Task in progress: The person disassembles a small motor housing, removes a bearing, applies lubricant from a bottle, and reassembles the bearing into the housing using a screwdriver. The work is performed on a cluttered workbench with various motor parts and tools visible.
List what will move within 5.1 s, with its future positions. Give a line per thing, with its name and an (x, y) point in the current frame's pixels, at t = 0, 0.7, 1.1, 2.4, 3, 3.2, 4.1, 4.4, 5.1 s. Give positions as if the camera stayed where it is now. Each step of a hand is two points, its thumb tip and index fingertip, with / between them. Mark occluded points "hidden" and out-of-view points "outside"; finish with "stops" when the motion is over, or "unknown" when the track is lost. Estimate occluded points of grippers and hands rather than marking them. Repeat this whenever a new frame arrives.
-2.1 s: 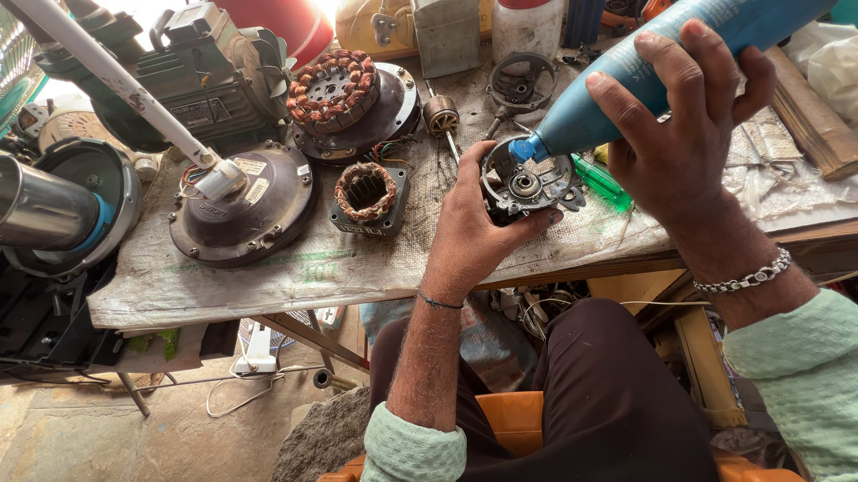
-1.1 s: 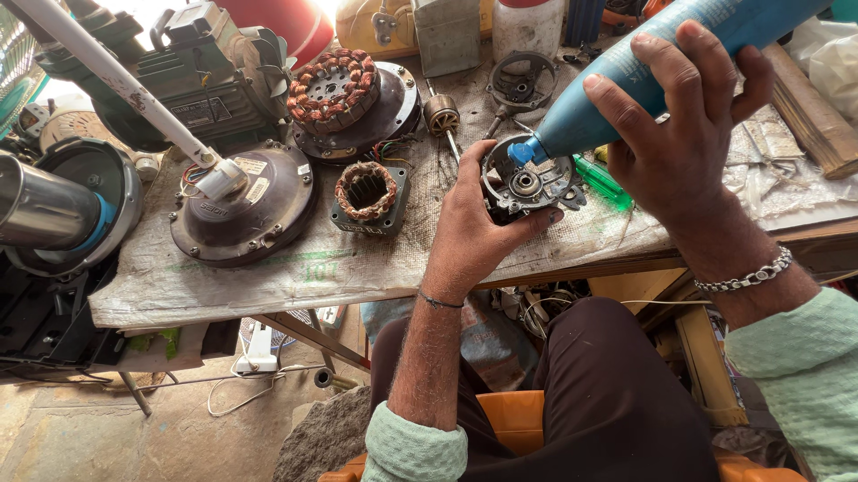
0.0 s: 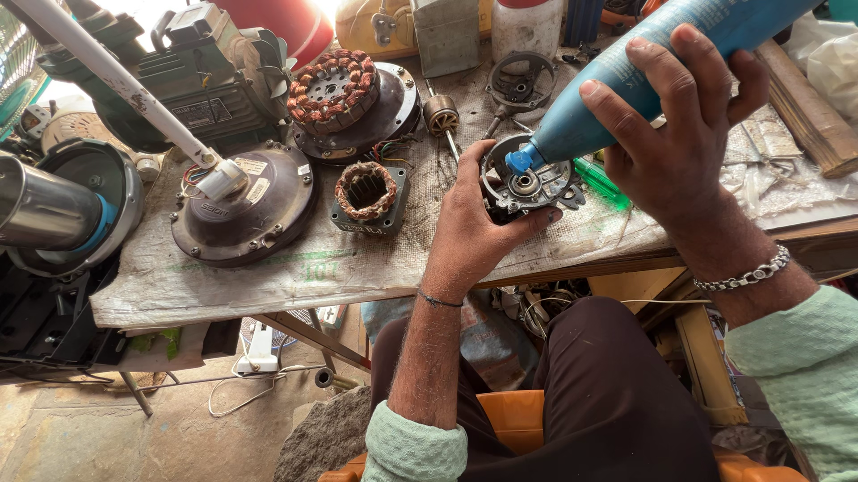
blue oil bottle: (665, 67) (681, 66) (684, 63) (679, 71) (679, 71) (679, 71) (676, 70) (673, 68) (667, 62)
right hand: (620, 120)/(590, 100) (639, 124)/(607, 101) (643, 124)/(612, 104) (636, 132)/(605, 114) (635, 134)/(601, 114) (637, 134)/(601, 115) (626, 138)/(594, 120) (621, 135)/(589, 117) (608, 130)/(580, 112)

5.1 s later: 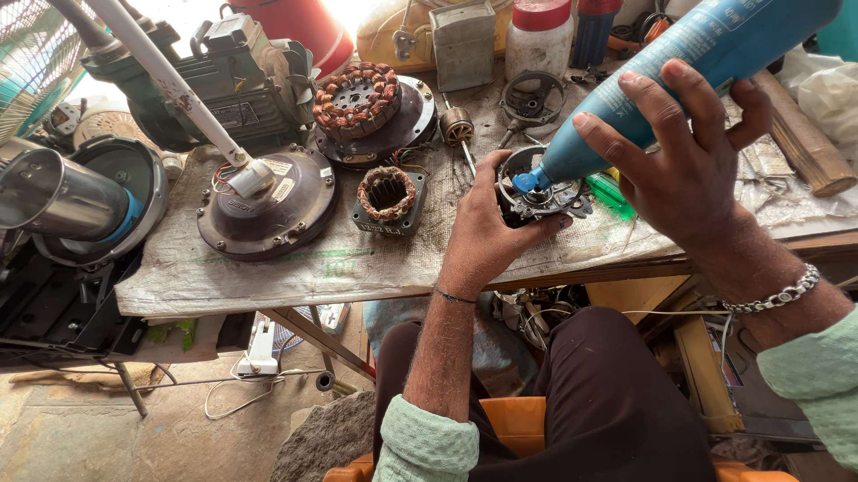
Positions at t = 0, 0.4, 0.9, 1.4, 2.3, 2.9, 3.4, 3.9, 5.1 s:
blue oil bottle: (669, 86) (665, 79) (673, 75) (681, 76) (683, 75) (678, 74) (678, 72) (676, 73) (684, 78)
right hand: (612, 147)/(587, 129) (601, 136)/(578, 117) (615, 129)/(587, 114) (617, 135)/(594, 117) (621, 138)/(599, 116) (618, 136)/(594, 113) (617, 133)/(592, 113) (615, 133)/(591, 112) (616, 135)/(594, 122)

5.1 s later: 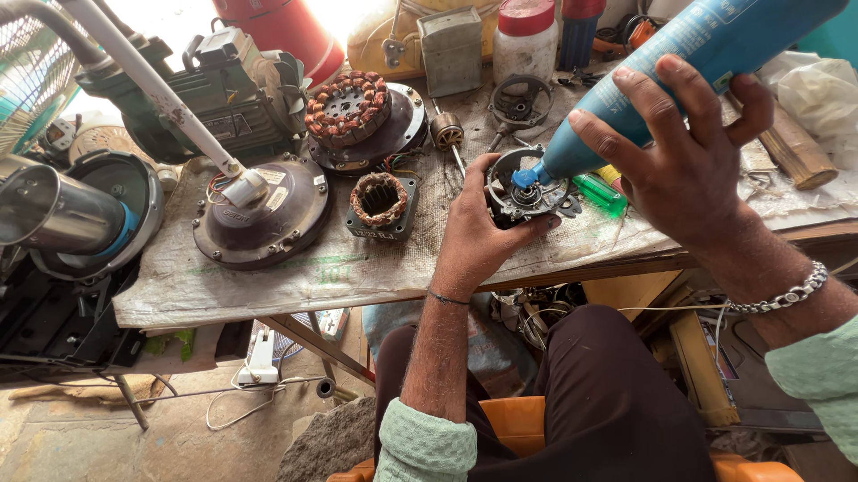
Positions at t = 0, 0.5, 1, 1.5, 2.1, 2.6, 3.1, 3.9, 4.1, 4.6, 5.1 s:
blue oil bottle: (666, 78) (667, 81) (667, 77) (664, 78) (669, 75) (665, 81) (650, 82) (642, 79) stops
right hand: (603, 135)/(580, 123) (600, 132)/(578, 126) (602, 132)/(578, 125) (598, 134)/(577, 125) (605, 134)/(579, 123) (596, 138)/(576, 128) (580, 142)/(562, 127) (575, 140)/(555, 128) (575, 140)/(555, 128) (573, 132)/(556, 121) (573, 135)/(557, 121)

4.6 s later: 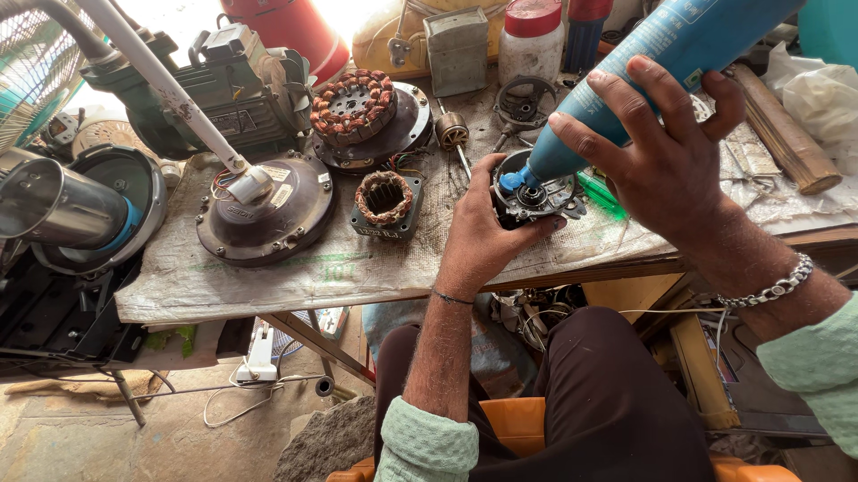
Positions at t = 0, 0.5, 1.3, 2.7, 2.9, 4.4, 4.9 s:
blue oil bottle: (649, 76) (649, 77) (660, 75) (656, 74) (662, 74) hidden (482, 62)
right hand: (578, 135)/(561, 123) (577, 137)/(563, 123) (598, 127)/(572, 120) (594, 126)/(572, 116) (617, 113)/(597, 90) unknown

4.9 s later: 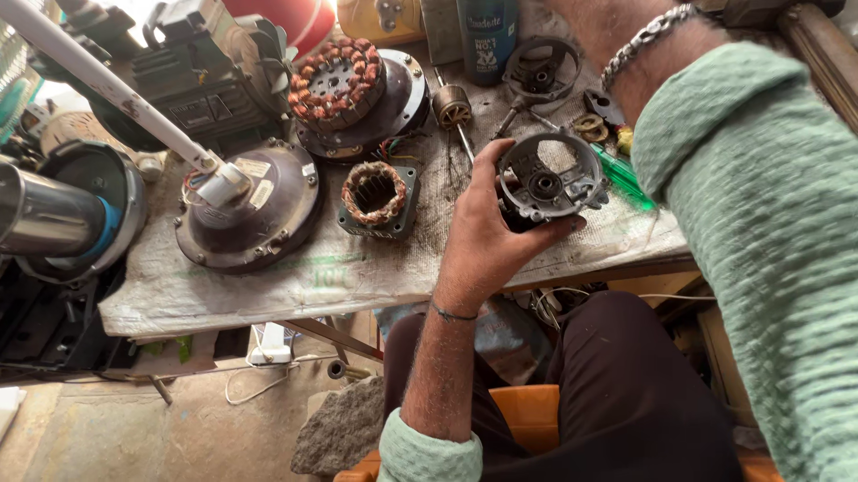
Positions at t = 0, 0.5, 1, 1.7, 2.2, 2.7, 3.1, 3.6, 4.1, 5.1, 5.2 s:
small black metal retainer plate: (597, 199) (597, 199) (604, 196) (614, 192) (645, 138) (560, 178) (574, 159) (584, 148) (554, 183) (548, 193) (548, 193)
left hand: (579, 228)/(518, 143) (565, 222)/(500, 133) (554, 224)/(506, 138) (553, 232)/(508, 143) (557, 238)/(510, 145) (560, 238)/(508, 146) (562, 237)/(512, 145) (538, 231)/(499, 123) (557, 235)/(510, 132) (563, 234)/(518, 135) (562, 234)/(519, 135)

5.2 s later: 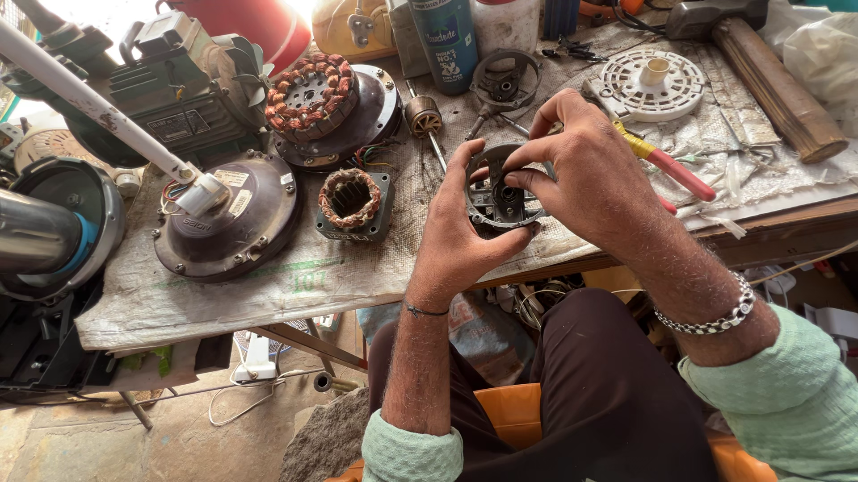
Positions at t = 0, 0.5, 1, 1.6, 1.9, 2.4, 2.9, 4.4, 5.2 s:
left hand: (532, 233)/(488, 142) (532, 234)/(488, 142) (534, 233)/(488, 142) (537, 230)/(489, 140) (535, 231)/(488, 142) (534, 232)/(482, 139) (537, 226)/(505, 186) (543, 228)/(513, 185) (544, 227)/(516, 182)
right hand: (514, 182)/(512, 166) (523, 177)/(511, 166) (512, 189)/(515, 167) (509, 182)/(514, 163) (511, 175)/(513, 159) (511, 172)/(528, 132) (505, 169)/(529, 132) (521, 163)/(514, 157) (518, 160)/(510, 165)

